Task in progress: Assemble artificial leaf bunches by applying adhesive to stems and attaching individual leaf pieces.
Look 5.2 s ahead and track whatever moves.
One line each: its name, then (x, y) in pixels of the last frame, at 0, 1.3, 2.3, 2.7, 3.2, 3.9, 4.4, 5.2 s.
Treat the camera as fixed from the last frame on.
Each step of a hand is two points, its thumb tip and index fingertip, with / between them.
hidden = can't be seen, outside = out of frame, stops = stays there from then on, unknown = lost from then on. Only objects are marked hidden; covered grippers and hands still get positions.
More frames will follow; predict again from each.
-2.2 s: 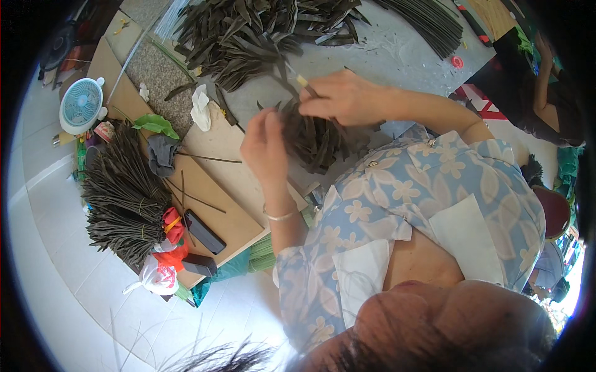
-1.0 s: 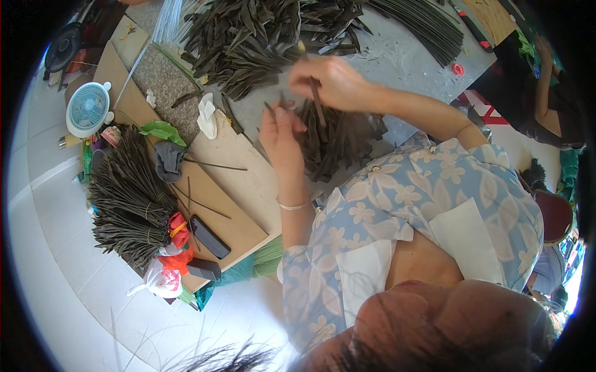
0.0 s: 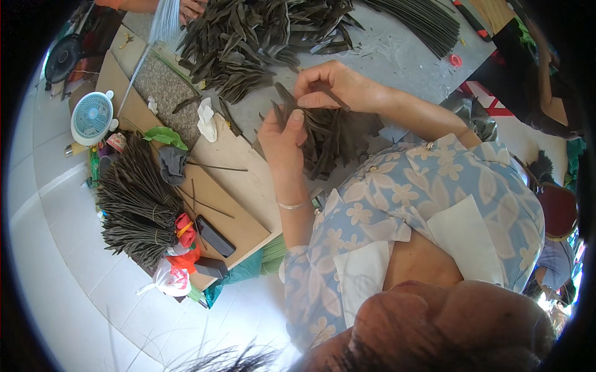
brown-handled glue applicator with yellow tip: (328, 93) (350, 83) (354, 82) (341, 100) (360, 83) (325, 42) (362, 63) (349, 68)
handful of dark leaf pieces: (293, 104) (312, 103) (316, 100) (309, 101) (320, 109) (290, 137) hidden hidden
left hand: (296, 109)/(296, 105) (298, 108)/(296, 111) (296, 108)/(296, 111) (301, 108)/(304, 110) (289, 121)/(291, 124) (292, 141)/(281, 129) (308, 94)/(309, 90) (310, 83)/(304, 72)
right hand: (301, 100)/(304, 99) (323, 86)/(326, 88) (325, 83)/(329, 84) (316, 108)/(314, 107) (336, 86)/(335, 90) (317, 47)/(318, 41) (339, 66)/(342, 68) (329, 75)/(332, 77)

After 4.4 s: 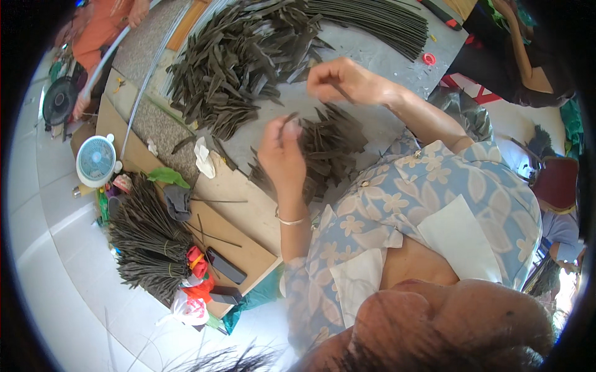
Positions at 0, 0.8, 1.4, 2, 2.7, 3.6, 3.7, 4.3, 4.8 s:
brown-handled glue applicator with yellow tip: (335, 86) (324, 93) (318, 43) (319, 107) (327, 102) (327, 110) (321, 116) (333, 109) (352, 81)
handful of dark leaf pieces: hidden hidden (293, 58) (288, 119) (297, 124) (297, 126) (293, 127) (302, 128) (271, 156)
left hand: (291, 124)/(291, 120) (290, 114)/(284, 104) (268, 133)/(270, 127) (290, 126)/(287, 124) (282, 132)/(282, 133) (283, 133)/(283, 135) (290, 133)/(289, 133) (286, 132)/(287, 135) (261, 153)/(264, 153)
right hand: (314, 93)/(317, 94) (306, 104)/(309, 105) (312, 49)/(307, 41) (297, 117)/(298, 114) (300, 108)/(303, 112) (304, 116)/(308, 116) (299, 123)/(304, 118) (307, 120)/(318, 125) (331, 88)/(341, 93)

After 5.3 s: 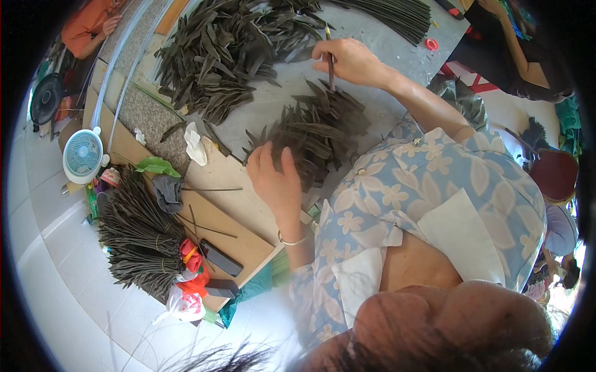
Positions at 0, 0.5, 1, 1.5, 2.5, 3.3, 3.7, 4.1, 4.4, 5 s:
brown-handled glue applicator with yellow tip: (330, 58) (344, 71) (341, 25) (369, 76) (348, 96) (352, 90) (353, 96) (340, 108) (327, 63) (337, 100)
handful of dark leaf pieces: hidden hidden hidden hidden (303, 92) (306, 99) (304, 106) (281, 145) (279, 152) hidden
left hand: (287, 152)/(270, 144) (280, 125)/(277, 119) (277, 114)/(285, 117) (314, 92)/(304, 79) (296, 91)/(295, 93) (301, 104)/(300, 107) (308, 108)/(304, 112) (281, 146)/(274, 148) (281, 161)/(263, 154) (287, 103)/(295, 100)
right hand: (317, 65)/(320, 57) (321, 87)/(325, 85) (333, 29)/(341, 25) (348, 86)/(354, 94) (331, 100)/(336, 94) (322, 101)/(330, 104) (324, 108)/(328, 113) (324, 121)/(330, 122) (316, 70)/(315, 62) (325, 117)/(315, 110)

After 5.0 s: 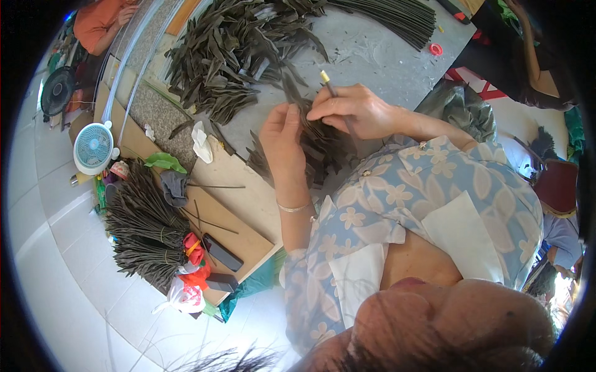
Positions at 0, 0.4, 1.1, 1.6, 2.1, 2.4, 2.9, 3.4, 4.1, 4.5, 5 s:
brown-handled glue applicator with yellow tip: (337, 104) (334, 98) (341, 91) (335, 101) (335, 104) (333, 107) (342, 109) (345, 77) (348, 62) (362, 102) (409, 51)
dark green leaf piece: hidden hidden hidden hidden hidden hidden hidden hidden (321, 67) (357, 113) (371, 98)
handful of dark leaf pieces: (296, 98) (306, 109) (306, 107) (306, 113) (306, 114) (308, 117) (307, 130) (301, 136) hidden hidden hidden
left hand: (290, 107)/(298, 104) (305, 115)/(308, 112) (297, 118)/(299, 118) (299, 118)/(303, 117) (298, 122)/(300, 122) (299, 125)/(304, 125) (284, 141)/(290, 141) (275, 155)/(273, 154) (302, 122)/(308, 117) (355, 118)/(359, 111) (380, 108)/(383, 103)
right hand: (326, 120)/(315, 114) (312, 109)/(314, 106) (315, 95)/(316, 99) (311, 107)/(315, 109) (312, 111)/(317, 112) (311, 119)/(314, 117) (317, 118)/(321, 118) (329, 80)/(326, 71) (345, 75)/(344, 67) (378, 120)/(374, 110) (394, 54)/(393, 47)

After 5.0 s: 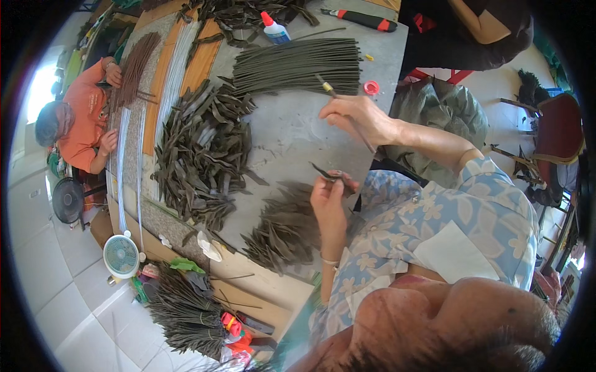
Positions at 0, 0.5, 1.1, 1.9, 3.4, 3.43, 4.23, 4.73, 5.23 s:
brown-handled glue applicator with yellow tip: (345, 113) (311, 81) (380, 179) (392, 184) (366, 190) (366, 190) (396, 154) (399, 83) (406, 139)
thin dark green stem: hidden (295, 84) (324, 182) (344, 186) (344, 195) (345, 195) (352, 203) (354, 196) (353, 193)
dark green leaf piece: (328, 175) (319, 173) (308, 181) (313, 187) (314, 194) (314, 194) (319, 193) (319, 182) (318, 180)
left hand: (340, 181)/(341, 174) (330, 176)/(327, 169) (319, 183)/(311, 175) (324, 192)/(319, 183) (332, 195)/(323, 196) (332, 195)/(324, 195) (330, 197)/(334, 198) (335, 189)/(339, 190) (332, 188)/(337, 185)
right hand: (331, 126)/(327, 118) (317, 91)/(312, 86) (367, 186)/(370, 181) (380, 188)/(383, 185) (354, 198)/(356, 190) (355, 197)/(357, 190) (373, 147)/(365, 134) (380, 85)/(373, 89) (386, 141)/(372, 148)

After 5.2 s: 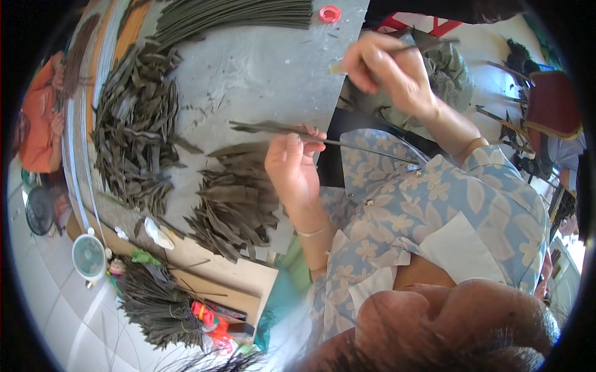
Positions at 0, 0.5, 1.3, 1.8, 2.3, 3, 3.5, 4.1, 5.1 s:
brown-handled glue applicator with yellow tip: (396, 51) (375, 141) (380, 135) (379, 155) (380, 137) (304, 147) (266, 157) (344, 156) (352, 152)
thin dark green stem: (324, 141) (324, 154) (322, 159) (319, 157) (311, 161) (231, 160) (210, 180) (248, 161) (280, 149)
dark green leaf piece: (273, 127) (268, 143) (271, 138) (267, 143) (249, 146) (184, 185) (174, 208) (199, 181) (242, 156)
left hand: (293, 136)/(300, 132) (289, 154)/(299, 145) (294, 146)/(305, 141) (291, 151)/(302, 151) (280, 152)/(290, 154) (279, 179)/(293, 168) (267, 202)/(278, 188) (270, 169)/(273, 160) (274, 156)/(276, 151)
right hand: (364, 52)/(344, 70) (352, 155)/(336, 157) (360, 144)/(340, 155) (345, 162)/(333, 158) (348, 143)/(336, 139) (277, 154)/(274, 142) (244, 170)/(241, 162) (316, 157)/(309, 147) (327, 150)/(327, 143)

